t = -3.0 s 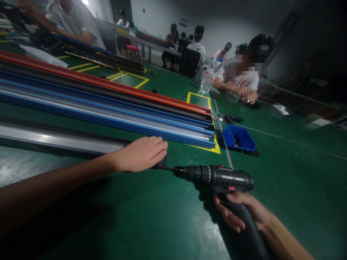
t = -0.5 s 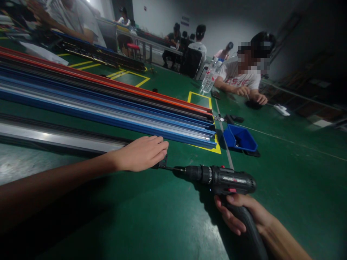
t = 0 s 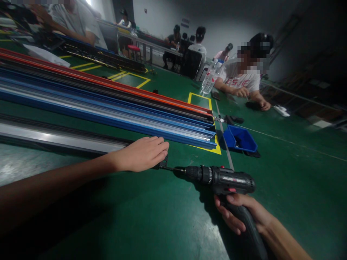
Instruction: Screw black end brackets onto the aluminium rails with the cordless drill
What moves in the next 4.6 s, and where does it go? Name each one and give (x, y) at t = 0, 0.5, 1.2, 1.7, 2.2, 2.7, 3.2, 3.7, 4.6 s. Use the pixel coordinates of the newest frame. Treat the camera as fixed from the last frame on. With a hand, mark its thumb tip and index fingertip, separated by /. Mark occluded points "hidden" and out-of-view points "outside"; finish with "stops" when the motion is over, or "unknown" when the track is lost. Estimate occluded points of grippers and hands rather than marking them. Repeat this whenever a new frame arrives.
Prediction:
left hand: (167, 153)/(162, 155) (167, 154)/(162, 156) (162, 169)/(165, 159) (156, 173)/(160, 162) stops

